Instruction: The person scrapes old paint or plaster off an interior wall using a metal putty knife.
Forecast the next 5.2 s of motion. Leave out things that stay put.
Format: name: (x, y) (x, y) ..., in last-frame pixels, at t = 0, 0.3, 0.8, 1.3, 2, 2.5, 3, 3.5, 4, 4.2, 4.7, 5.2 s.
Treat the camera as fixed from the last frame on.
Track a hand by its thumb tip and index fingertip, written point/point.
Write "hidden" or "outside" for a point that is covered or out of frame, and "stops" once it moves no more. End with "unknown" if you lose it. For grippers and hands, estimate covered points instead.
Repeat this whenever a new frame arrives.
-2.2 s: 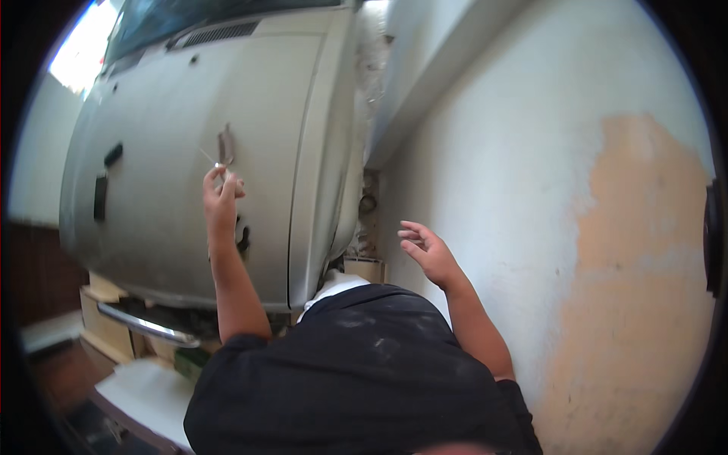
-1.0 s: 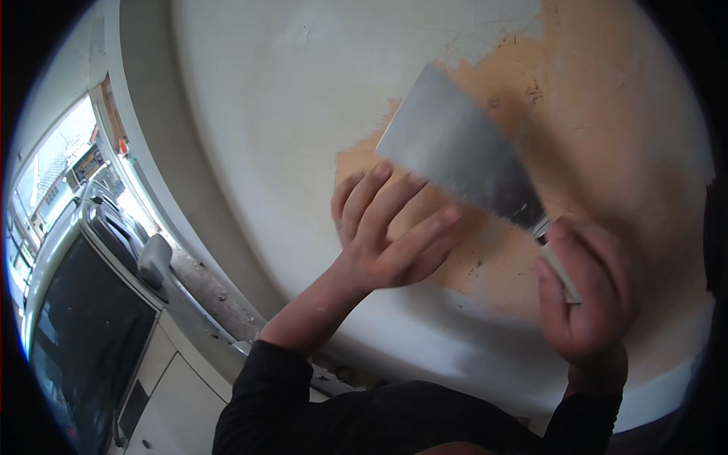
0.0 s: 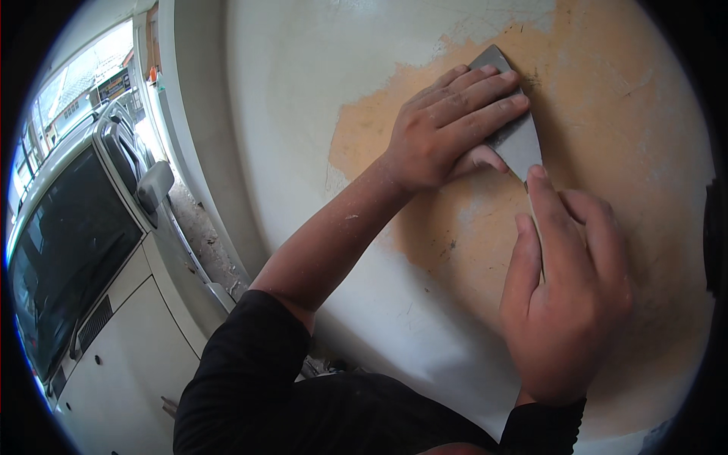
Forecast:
metal putty knife with cream handle: (524, 163) (516, 136) (515, 140) (511, 136) (506, 147) (503, 132) (515, 149) (509, 142) (515, 146) (513, 143) (508, 131) (512, 144)
left hand: (512, 171)/(517, 98) (509, 148)/(500, 70) (506, 144)/(505, 74) (498, 136)/(501, 67) (497, 144)/(500, 77) (504, 160)/(491, 62) (517, 171)/(500, 75) (516, 169)/(501, 76) (515, 162)/(498, 72) (513, 159)/(495, 72) (512, 154)/(499, 68) (510, 152)/(494, 70)
right hand: (539, 218)/(536, 168) (542, 206)/(532, 157) (538, 217)/(541, 164) (527, 211)/(530, 171) (514, 227)/(522, 188) (519, 205)/(522, 170) (527, 219)/(534, 180) (525, 218)/(529, 179) (529, 219)/(538, 182) (528, 216)/(535, 179) (526, 190)/(530, 154) (523, 233)/(536, 189)

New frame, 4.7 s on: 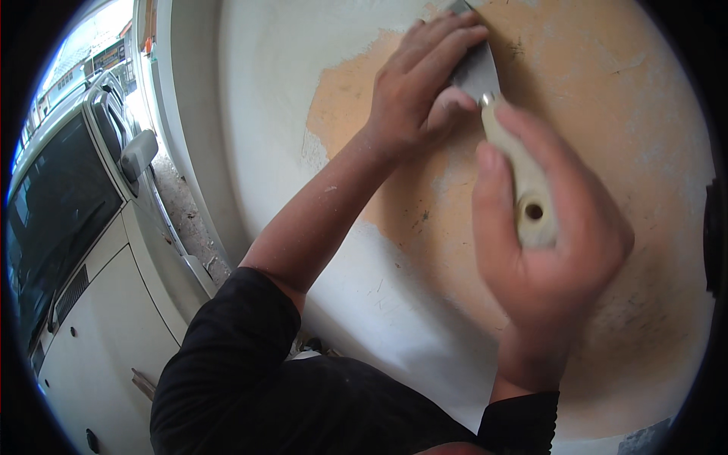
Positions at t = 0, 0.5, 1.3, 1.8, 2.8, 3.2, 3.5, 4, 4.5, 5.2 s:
metal putty knife with cream handle: (487, 92) (491, 106) (498, 131) (489, 107) (497, 97) (493, 99) (486, 92) (486, 93) (485, 106) (483, 95)
left hand: (492, 119)/(484, 39) (490, 116)/(480, 41) (494, 146)/(487, 60) (492, 137)/(481, 54) (497, 125)/(488, 47) (494, 122)/(484, 44) (494, 115)/(480, 39) (494, 114)/(479, 39) (489, 119)/(476, 45) (489, 108)/(468, 37)
right hand: (503, 150)/(507, 110) (499, 196)/(513, 146) (503, 213)/(517, 164) (501, 194)/(507, 151) (513, 167)/(519, 128) (508, 165)/(510, 123) (507, 160)/(509, 118) (512, 161)/(512, 121) (500, 175)/(502, 132) (500, 166)/(502, 125)

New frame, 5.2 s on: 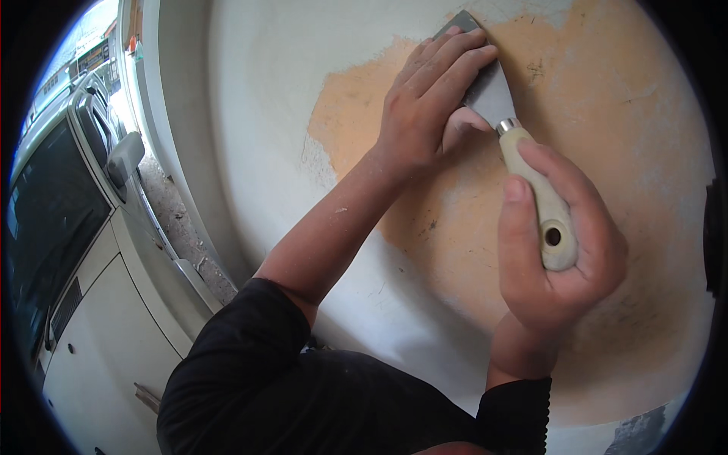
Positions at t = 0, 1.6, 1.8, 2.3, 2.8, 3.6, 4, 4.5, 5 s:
metal putty knife with cream handle: (503, 118) (514, 118) (514, 127) (511, 121) (513, 127) (517, 138) (522, 146) (520, 130) (516, 126)
left hand: (504, 129)/(484, 52) (513, 131)/(502, 50) stops
right hand: (520, 195)/(526, 157) (531, 195)/(540, 152) (529, 188)/(536, 145) (535, 188)/(540, 146) (523, 197)/(538, 154) (511, 212)/(540, 189) (526, 201)/(549, 183) (523, 195)/(549, 175) (520, 186)/(543, 167)

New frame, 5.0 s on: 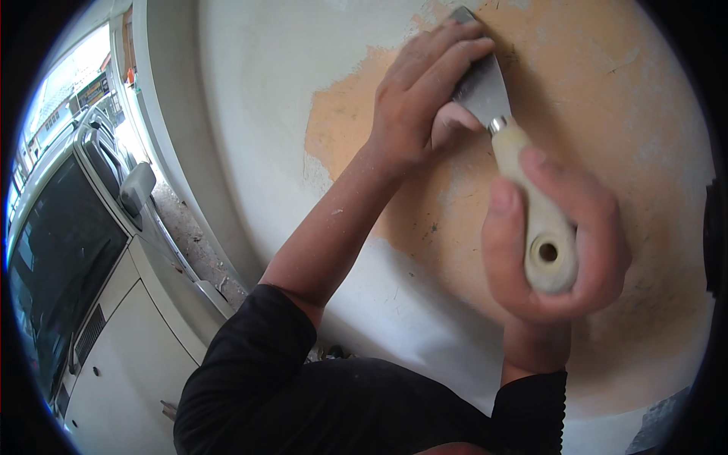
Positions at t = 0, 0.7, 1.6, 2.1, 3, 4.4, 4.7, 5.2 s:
metal putty knife with cream handle: (497, 116) (491, 113) (483, 106) (492, 116) (508, 114) (494, 100) (498, 116) (497, 113)
left hand: (500, 127)/(481, 44) (490, 119)/(475, 40) (482, 113)/(464, 38) (485, 121)/(472, 48) unknown
right hand: (506, 178)/(526, 156) (502, 172)/(524, 155) (492, 168)/(514, 146) (499, 185)/(521, 161) (515, 186)/(537, 165) (503, 159)/(525, 138) (504, 185)/(531, 165) (504, 165)/(532, 144)

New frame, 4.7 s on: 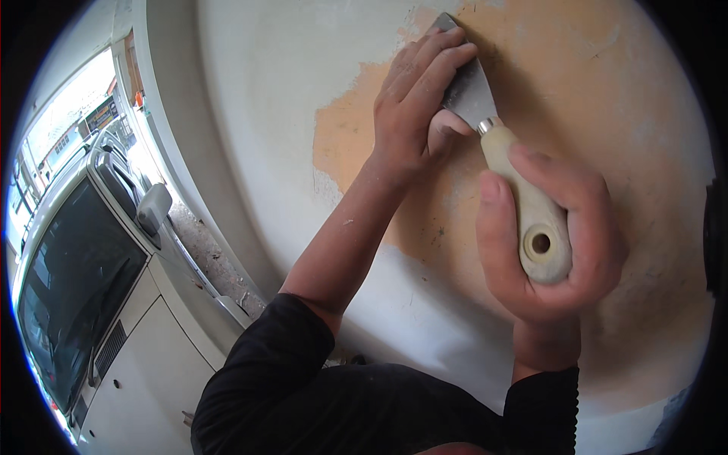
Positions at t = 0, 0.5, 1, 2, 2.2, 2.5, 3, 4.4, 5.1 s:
metal putty knife with cream handle: (483, 117) (483, 114) (487, 122) (479, 133) (485, 157) (490, 162) (477, 147) (414, 112) (487, 167)
left hand: (480, 123)/(465, 48) (481, 115)/(460, 40) (485, 125)/(467, 47) (483, 144)/(457, 60) (481, 164)/(463, 73) (486, 160)/(470, 73) (474, 168)/(462, 70) (417, 96)/(387, 41) (486, 194)/(472, 89)
right hand: (493, 183)/(515, 161) (490, 164)/(514, 141) (496, 181)/(516, 161) (488, 191)/(508, 166) (480, 220)/(508, 192) (504, 220)/(527, 197) (495, 214)/(520, 187) (429, 178)/(448, 141) (464, 236)/(509, 205)

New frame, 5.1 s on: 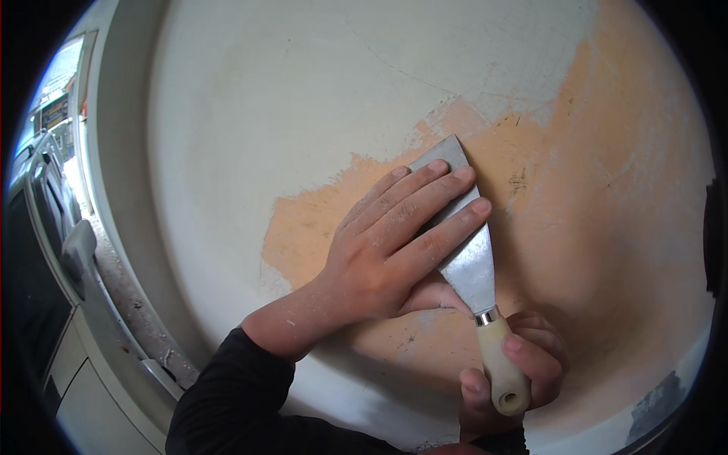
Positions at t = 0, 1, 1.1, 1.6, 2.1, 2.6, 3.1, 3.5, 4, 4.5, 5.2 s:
metal putty knife with cream handle: (481, 296) (516, 289) (513, 298) (498, 298) (492, 298) (495, 293) (507, 288) (503, 273) (497, 277) (492, 288) (501, 277)
left hand: (470, 314)/(470, 202) (486, 307)/(491, 202) (482, 312)/(487, 204) (471, 310)/(475, 198) (468, 309)/(475, 194) unknown
right hand: (455, 363)/(510, 344) (536, 395)/(566, 349) (537, 394)/(566, 348) (522, 399)/(551, 352) (503, 390)/(543, 349) (491, 385)/(536, 348) (517, 388)/(548, 342) (512, 360)/(562, 330) (501, 362)/(548, 330) (492, 365)/(540, 334) (504, 369)/(555, 346)

